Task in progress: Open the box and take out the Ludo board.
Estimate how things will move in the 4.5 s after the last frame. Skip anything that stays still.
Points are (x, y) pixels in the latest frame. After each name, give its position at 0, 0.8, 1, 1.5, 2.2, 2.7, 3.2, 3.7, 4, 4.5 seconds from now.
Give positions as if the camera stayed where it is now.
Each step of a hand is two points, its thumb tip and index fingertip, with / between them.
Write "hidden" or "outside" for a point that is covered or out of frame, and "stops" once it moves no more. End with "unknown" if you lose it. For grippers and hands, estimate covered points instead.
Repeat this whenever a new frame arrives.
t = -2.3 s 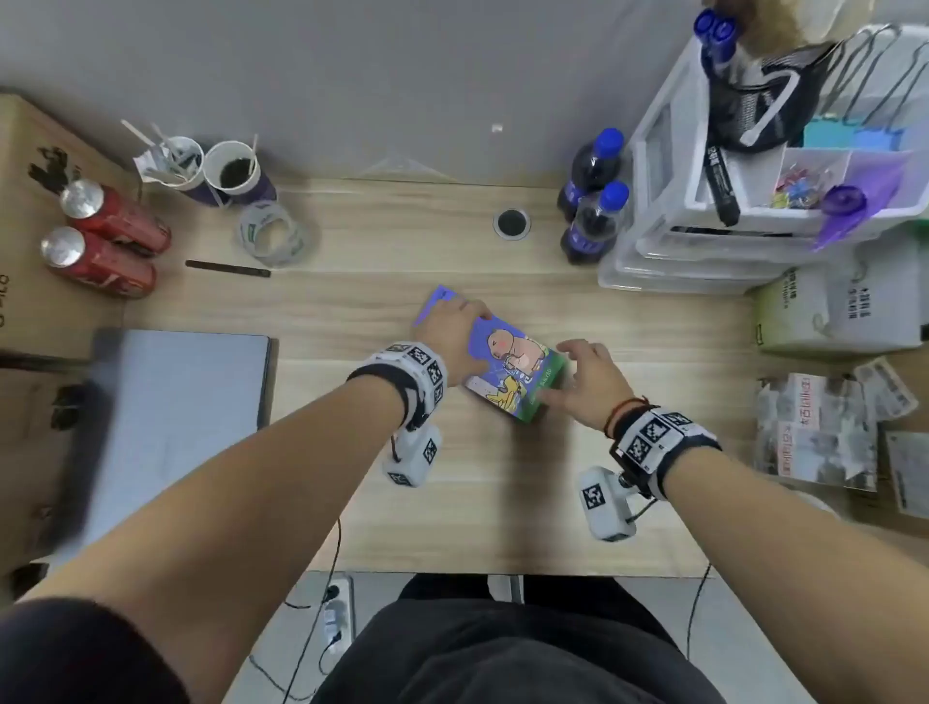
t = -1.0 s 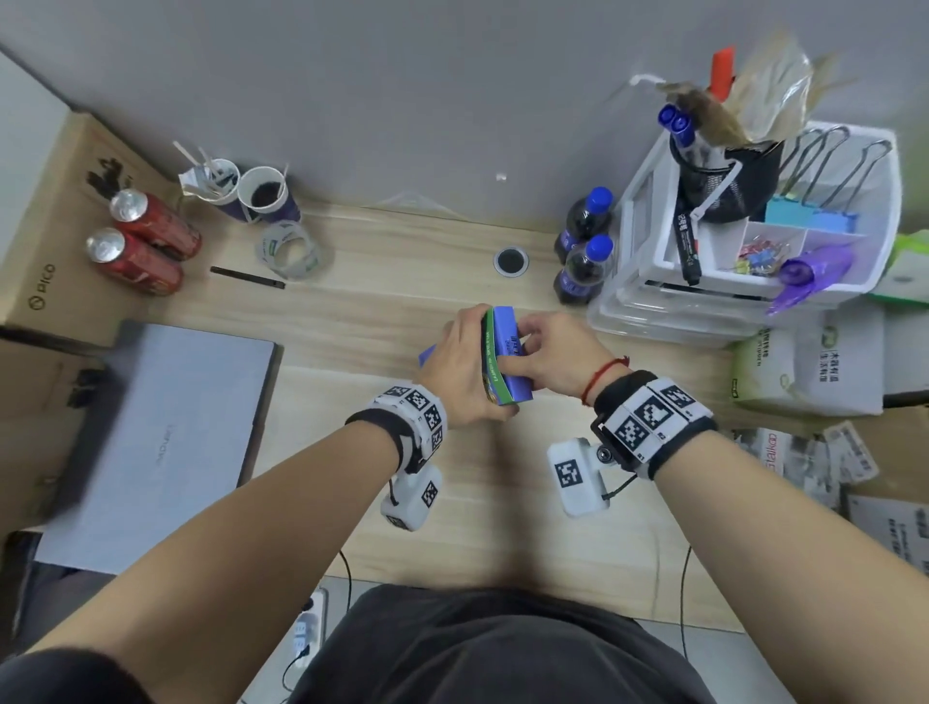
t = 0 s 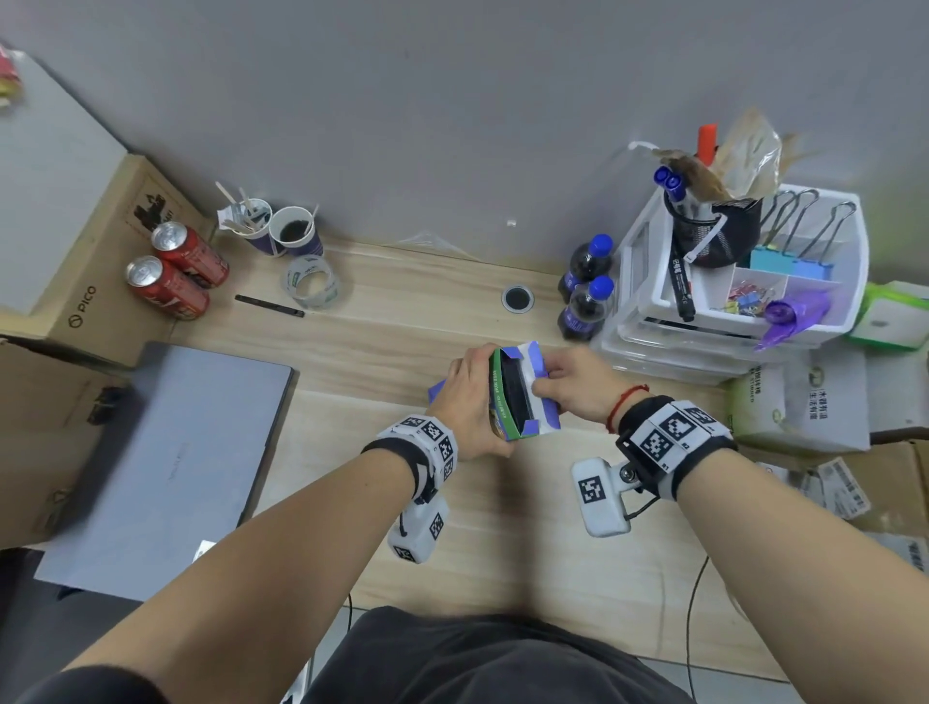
purple cartoon game box: (501, 392) (440, 401) (443, 404) (455, 413) (481, 398) (427, 397) (386, 418) stops
folding Ludo board: (512, 392) hidden hidden hidden (539, 396) (525, 380) (561, 343) (525, 401) (523, 414) (537, 432)
left hand: (516, 448)/(501, 356) (497, 454)/(503, 355) (500, 454)/(500, 355) (496, 464)/(508, 360) (485, 452)/(486, 359) (435, 451)/(430, 359) (400, 464)/(355, 397) (508, 365)/(496, 370) (540, 405)/(525, 401) (568, 427)/(565, 393)
right hand: (530, 390)/(534, 397) (519, 402)/(516, 402) (522, 404)/(514, 391) (512, 412)/(518, 412) (529, 403)/(540, 394) (558, 366)/(572, 361) (605, 326)/(622, 323) (558, 376)/(561, 356) (554, 376)/(569, 351) (536, 396)/(537, 377)

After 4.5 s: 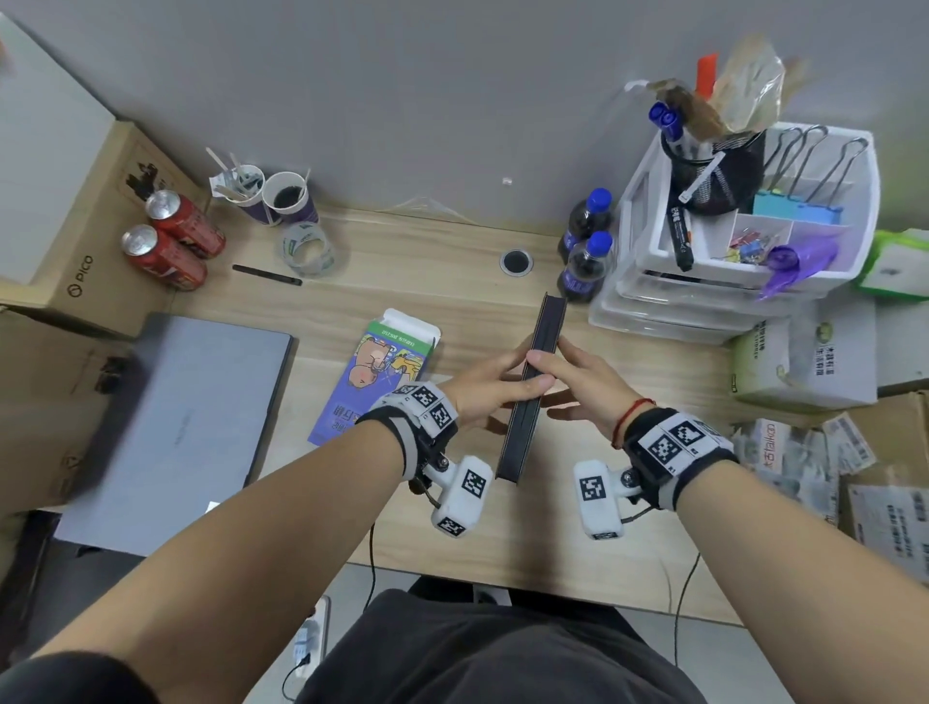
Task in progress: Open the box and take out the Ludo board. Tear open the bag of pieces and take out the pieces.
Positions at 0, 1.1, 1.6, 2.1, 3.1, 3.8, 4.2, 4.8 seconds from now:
folding Ludo board: (531, 388) (533, 423) (547, 408) (539, 346) (528, 410) stops
small clear plastic bag: hidden (496, 454) (500, 443) (447, 384) (473, 429) (522, 381) (531, 386) (531, 385)
bunch of colorful Ludo pieces: hidden (503, 454) (476, 422) (447, 387) hidden (512, 378) hidden hidden
left hand: (561, 380)/(560, 349) (471, 405)/(460, 370) (501, 435)/(496, 429) (448, 363)/(467, 358) (483, 424)/(475, 415) (525, 392)/(508, 372) (528, 373)/(526, 376) (531, 364)/(530, 369)
right hand: (530, 351)/(532, 335) (591, 410)/(588, 398) (602, 393)/(598, 378) (608, 375)/(597, 351) (564, 458)/(579, 445) (543, 390)/(545, 394) (534, 383)/(534, 388) (532, 381)/(538, 382)

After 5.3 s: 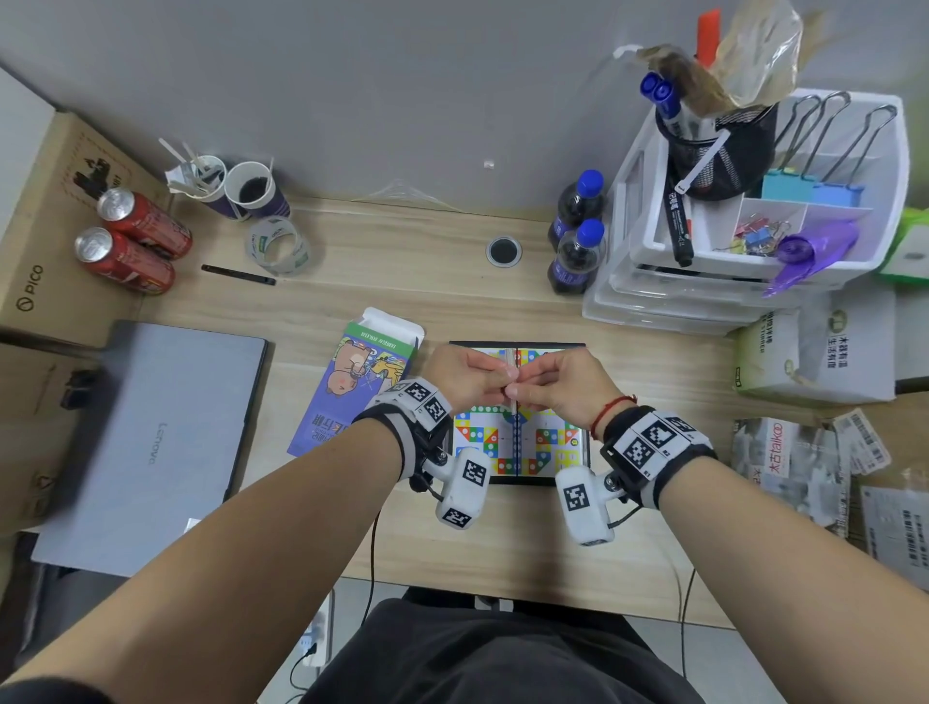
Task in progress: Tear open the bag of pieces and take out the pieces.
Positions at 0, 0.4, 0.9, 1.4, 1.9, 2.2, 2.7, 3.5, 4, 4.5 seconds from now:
small clear plastic bag: (512, 389) (508, 386) (511, 387) (512, 386) (512, 389) (513, 393) (515, 397) (525, 377) (537, 379) (530, 392)
bunch of colorful Ludo pieces: hidden hidden hidden hidden hidden hidden hidden (516, 383) (521, 385) (537, 396)
left hand: (517, 374)/(508, 373) (509, 369)/(506, 368) (507, 370)/(505, 367) (516, 371)/(511, 369) (518, 375)/(512, 371) (512, 377)/(513, 375) (512, 375)/(506, 381) (505, 337)/(520, 370) (516, 354)/(528, 371) (526, 354)/(525, 371)
right hand: (508, 394)/(513, 384) (507, 391)/(505, 378) (506, 392)/(504, 379) (509, 392)/(509, 382) (507, 395)/(506, 384) (516, 386)/(507, 384) (529, 379)/(527, 393) (542, 387)/(533, 382) (568, 368)/(559, 361) (550, 358)/(516, 370)

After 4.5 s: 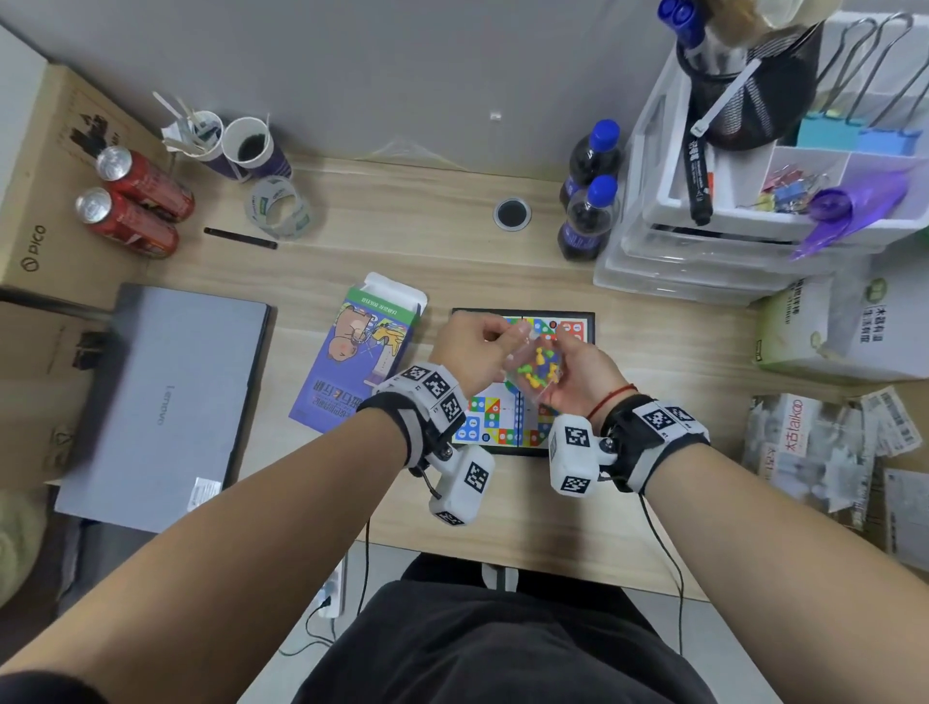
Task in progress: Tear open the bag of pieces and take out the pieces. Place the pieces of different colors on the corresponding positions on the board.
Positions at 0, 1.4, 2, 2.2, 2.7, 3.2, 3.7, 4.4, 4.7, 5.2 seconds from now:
small clear plastic bag: (531, 361) (421, 349) stops
bunch of colorful Ludo pieces: (539, 366) (554, 369) (510, 338) (514, 353) (505, 353) (516, 348) (514, 353) (504, 406) (509, 416) (525, 417)
yellow Ludo piece: hidden hidden hidden hidden hidden hidden (544, 334) (565, 428) (562, 425) hidden
left hand: (527, 321)/(525, 339) (389, 347)/(385, 337) (497, 331)/(526, 328) (500, 337)/(531, 335) (505, 331)/(530, 338) (517, 324)/(539, 335) (521, 326)/(535, 339) (517, 384)/(519, 396) (514, 390)/(522, 404) (531, 396)/(543, 406)
right hand: (554, 326)/(519, 339) (543, 333)/(539, 350) (498, 345)/(489, 338) (513, 370)/(494, 332) (526, 361)/(505, 339) (531, 363)/(526, 335) (549, 332)/(543, 329) (568, 439)/(561, 431) (567, 435)/(559, 425) (537, 435)/(538, 434)

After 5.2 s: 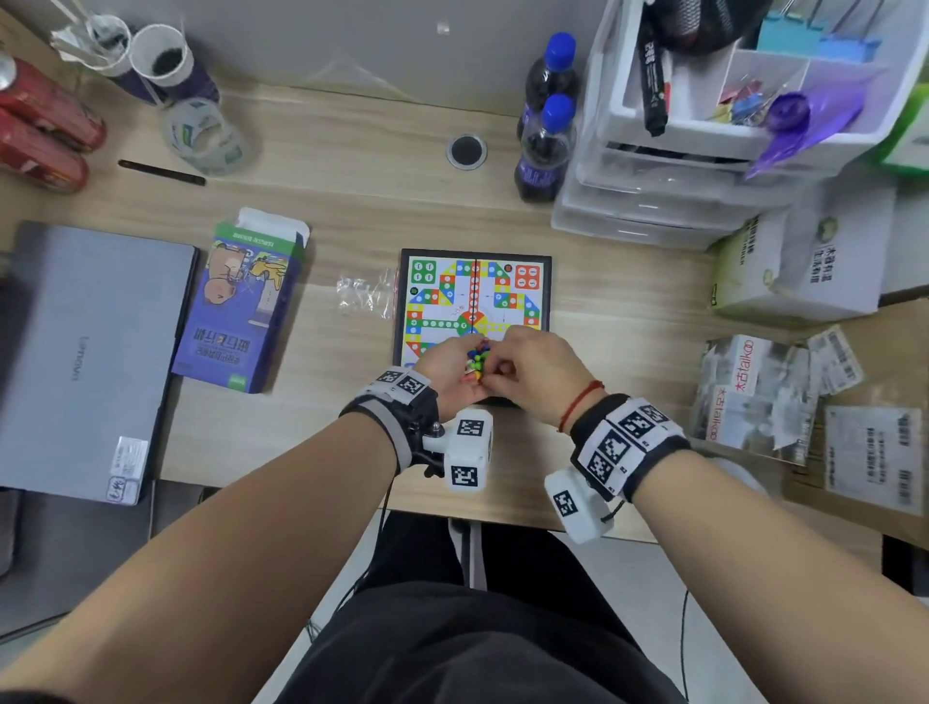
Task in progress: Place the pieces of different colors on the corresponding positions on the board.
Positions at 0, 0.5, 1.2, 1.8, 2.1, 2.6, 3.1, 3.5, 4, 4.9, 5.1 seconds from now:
bunch of colorful Ludo pieces: (476, 361) (476, 364) (456, 374) (464, 375) (463, 372) (464, 360) (463, 357) (463, 360) (440, 359) (461, 370) (466, 367)
yellow Ludo piece: hidden hidden hidden hidden hidden hidden (473, 371) (463, 375) (521, 371) hidden hidden
left hand: (483, 340)/(495, 349) (484, 346)/(494, 346) (460, 354)/(469, 365) (466, 354)/(476, 365) (465, 352)/(475, 364) (467, 342)/(478, 350) (460, 340)/(475, 343) (469, 341)/(487, 349) (437, 339)/(450, 353) (461, 347)/(474, 359) (470, 342)/(488, 350)
right hand: (487, 378)/(489, 378) (493, 382)/(497, 375) (530, 384)/(534, 378) (520, 388)/(521, 365) (516, 386)/(518, 369) (467, 384)/(464, 374) (471, 376)/(480, 368) (458, 380)/(458, 370) (523, 373)/(520, 366) (487, 367)/(495, 361) (473, 365)/(470, 347)

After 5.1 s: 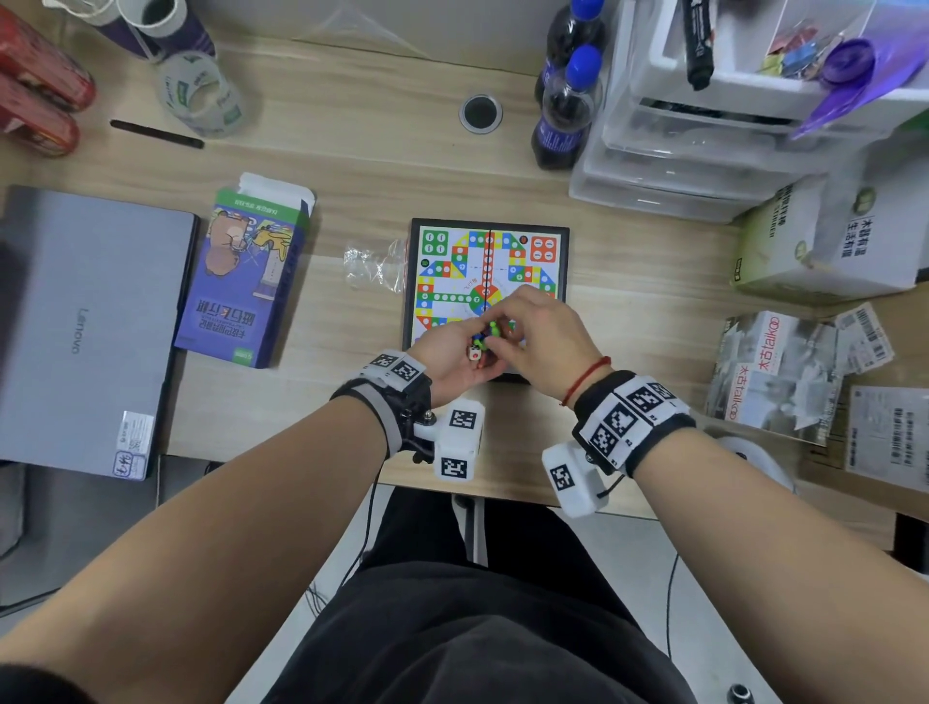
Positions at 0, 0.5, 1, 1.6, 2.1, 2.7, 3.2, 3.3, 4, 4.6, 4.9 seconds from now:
bunch of colorful Ludo pieces: (480, 343) (481, 345) (473, 339) (466, 343) (461, 342) (476, 360) (477, 365) (479, 365) (498, 347) (491, 348) (472, 340)
yellow Ludo piece: hidden hidden hidden hidden (469, 329) (565, 365) (549, 367) stops
left hand: (485, 317)/(504, 325) (471, 313)/(502, 330) (466, 300)/(493, 312) (470, 314)/(486, 315) (467, 312)/(490, 312) (480, 327)/(495, 342) (487, 337)/(498, 349) (491, 337)/(501, 348) (503, 318)/(523, 330) (505, 319)/(514, 333) (478, 314)/(491, 324)
right hand: (489, 340)/(486, 321) (505, 332)/(505, 328) (479, 346)/(473, 320) (473, 339)/(471, 327) (467, 341)/(472, 328) (563, 371)/(563, 366) (546, 374)/(553, 369) (543, 372)/(550, 371) (514, 351)/(520, 340) (520, 327)/(519, 324) (526, 311)/(525, 303)

